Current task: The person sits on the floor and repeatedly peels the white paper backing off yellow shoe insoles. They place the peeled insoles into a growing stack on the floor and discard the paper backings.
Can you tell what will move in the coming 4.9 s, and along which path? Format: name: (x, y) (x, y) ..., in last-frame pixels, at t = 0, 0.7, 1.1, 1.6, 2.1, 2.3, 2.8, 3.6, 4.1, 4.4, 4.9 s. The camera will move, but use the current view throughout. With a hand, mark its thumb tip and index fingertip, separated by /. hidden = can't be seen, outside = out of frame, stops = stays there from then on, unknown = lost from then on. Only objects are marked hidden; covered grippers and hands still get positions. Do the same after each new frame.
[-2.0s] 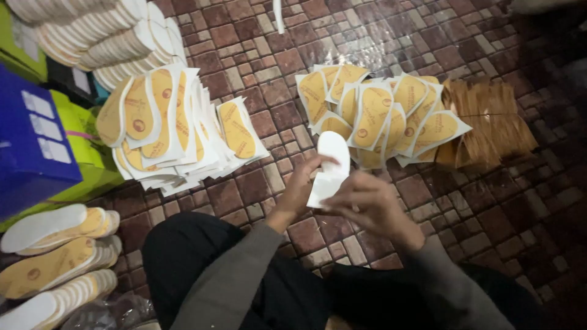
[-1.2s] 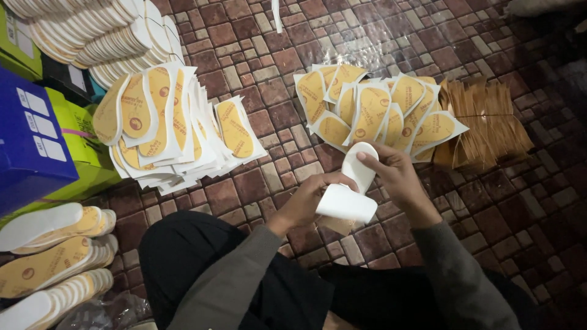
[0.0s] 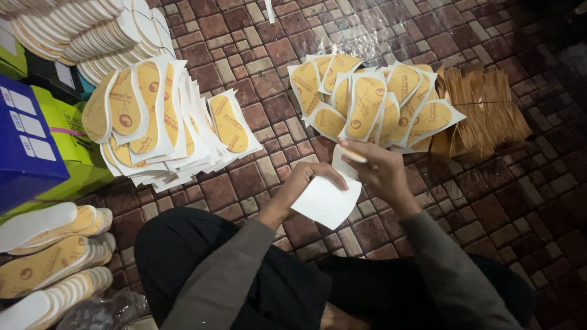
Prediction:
yellow insole on white and gold backing sheet: (338, 185) (330, 192) (330, 193) (331, 195) (330, 186) (329, 194) (328, 184) (337, 146) (342, 145) (345, 178) (346, 181)
left hand: (343, 190)/(345, 186) (333, 201)/(340, 191) (335, 205)/(305, 174) (322, 204)/(317, 202) (319, 199)/(318, 193) (323, 200)/(315, 201) (317, 201)/(313, 207) (323, 150)/(318, 143) (333, 145)/(336, 140) (337, 172)/(337, 174) (345, 172)/(350, 164)
right hand: (342, 158)/(340, 138) (335, 168)/(329, 161) (361, 148)/(348, 151) (315, 168)/(320, 183) (310, 174)/(321, 192) (315, 161)/(324, 177) (309, 162)/(316, 181) (341, 154)/(343, 147) (362, 153)/(353, 150) (353, 151)/(359, 128) (360, 142)/(363, 136)

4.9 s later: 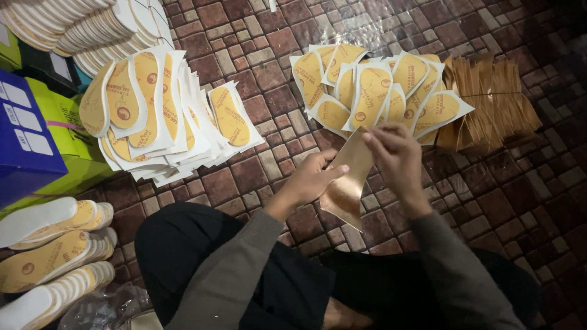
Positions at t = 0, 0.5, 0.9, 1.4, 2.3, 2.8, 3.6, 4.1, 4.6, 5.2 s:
yellow insole on white and gold backing sheet: (349, 176) (343, 161) (357, 170) (356, 169) (357, 163) stops
left hand: (348, 167)/(353, 158) (329, 149)/(339, 127) (343, 157)/(355, 166) (341, 164)/(353, 164) (337, 174)/(355, 168) (340, 176)/(357, 176) (341, 174)/(354, 175) (339, 171)/(351, 170) (340, 171)/(354, 171) (341, 173)/(356, 172)
right hand: (364, 136)/(367, 129) (344, 185)/(339, 177) (348, 152)/(380, 107) (352, 152)/(366, 110) (355, 148)/(361, 142) (361, 150)/(364, 146) (359, 150)/(361, 146) (356, 146)/(360, 140) (356, 147)/(359, 145) (361, 144)/(361, 144)

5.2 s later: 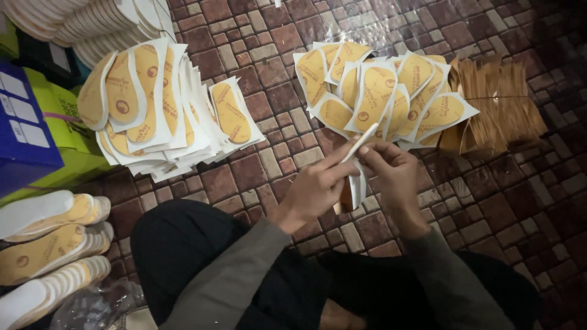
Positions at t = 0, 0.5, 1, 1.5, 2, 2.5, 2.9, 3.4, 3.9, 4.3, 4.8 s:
yellow insole on white and gold backing sheet: (355, 167) (355, 167) (355, 166) (357, 167) (357, 166) (356, 161) (356, 163) (355, 166) (352, 165) (348, 158) (346, 156)
left hand: (342, 175)/(357, 175) (342, 174)/(359, 173) (336, 176)/(358, 173) (339, 179)/(364, 170) (337, 175)/(358, 165) (342, 169)/(360, 161) (345, 170)/(362, 163) (340, 174)/(359, 167) (341, 170)/(357, 168) (330, 164)/(346, 160) (327, 160)/(345, 157)
right hand: (363, 147)/(363, 147) (358, 146)/(361, 146) (355, 150)/(362, 148) (363, 151)/(363, 147) (366, 153)/(366, 151) (362, 149)/(365, 148) (355, 149)/(358, 140) (356, 148)/(362, 147) (360, 150)/(362, 152) (367, 147)/(367, 146) (376, 144)/(373, 144)

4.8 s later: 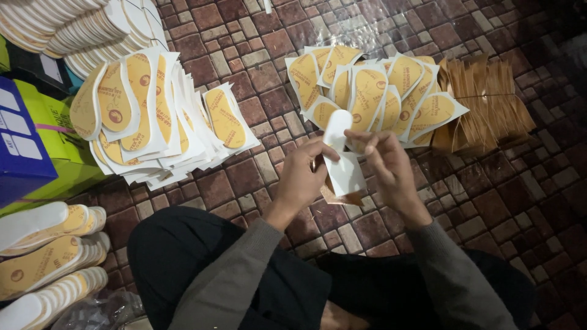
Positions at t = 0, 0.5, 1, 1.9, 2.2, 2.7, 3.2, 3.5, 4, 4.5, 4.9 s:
yellow insole on white and gold backing sheet: (340, 158) (340, 156) (340, 169) (345, 181) (341, 181) (322, 194) (324, 189) (323, 188) (329, 188) (310, 170) (342, 128)
left hand: (322, 163)/(339, 159) (324, 163)/(338, 156) (330, 168)/(339, 151) (346, 176)/(348, 160) (336, 178)/(336, 164) (316, 192)/(307, 193) (321, 193)/(307, 192) (316, 192)/(308, 195) (320, 191)/(309, 193) (309, 145)/(311, 149) (330, 152)/(328, 143)
right hand: (369, 145)/(366, 145) (425, 139)/(422, 159) (345, 170)/(341, 159) (363, 144)/(367, 136) (351, 147)/(358, 138) (325, 154)/(321, 163) (318, 143)/(320, 160) (321, 145)/(324, 160) (319, 148)/(327, 167) (321, 181)/(315, 161) (336, 144)/(338, 129)

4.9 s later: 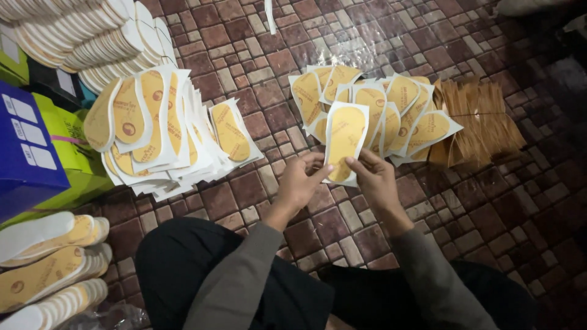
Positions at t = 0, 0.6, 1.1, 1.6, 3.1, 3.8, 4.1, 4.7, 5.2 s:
yellow insole on white and gold backing sheet: (345, 144) (364, 126) (369, 121) stops
yellow insole on white and gold backing sheet: (230, 132) (230, 132) (228, 132) (234, 129) (339, 179) (345, 198) (349, 198) (340, 203) (342, 202)
left hand: (334, 166)/(332, 158) (319, 164)/(322, 153) (254, 149)/(238, 142) (258, 149)/(239, 148) (342, 191)/(322, 147) (353, 207)/(356, 200) (351, 208)/(355, 198) (344, 201)/(350, 200) (351, 207)/(353, 202)
right hand: (340, 158)/(342, 145) (362, 143)/(367, 136) (259, 154)/(256, 137) (252, 150)/(249, 138) (335, 188)/(333, 183) (356, 166)/(349, 160) (359, 158)/(355, 140) (338, 184)/(340, 159) (362, 169)/(344, 158)

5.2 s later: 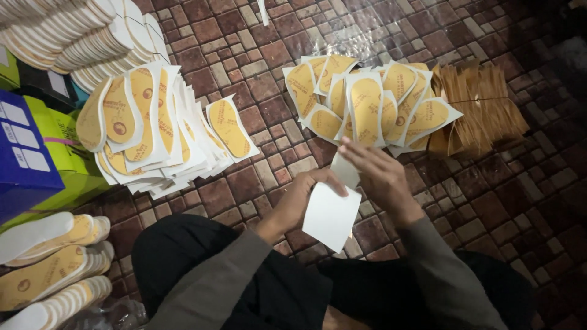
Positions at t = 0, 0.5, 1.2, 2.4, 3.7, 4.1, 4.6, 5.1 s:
yellow insole on white and gold backing sheet: (338, 194) (330, 200) (327, 200) (328, 194) (329, 154) (328, 150) (345, 179) (336, 195)
left hand: (346, 199)/(347, 194) (335, 193)/(335, 192) (312, 209)/(305, 202) (327, 203)/(319, 204) (329, 162)/(323, 151) (321, 155)/(321, 154) (338, 191)/(338, 172) (335, 190)/(337, 173)
right hand: (357, 160)/(339, 150) (323, 184)/(318, 175) (303, 187)/(307, 198) (314, 153)/(316, 169) (347, 156)/(347, 156) (350, 158)/(342, 157) (348, 145)/(351, 129) (346, 166)/(346, 164)

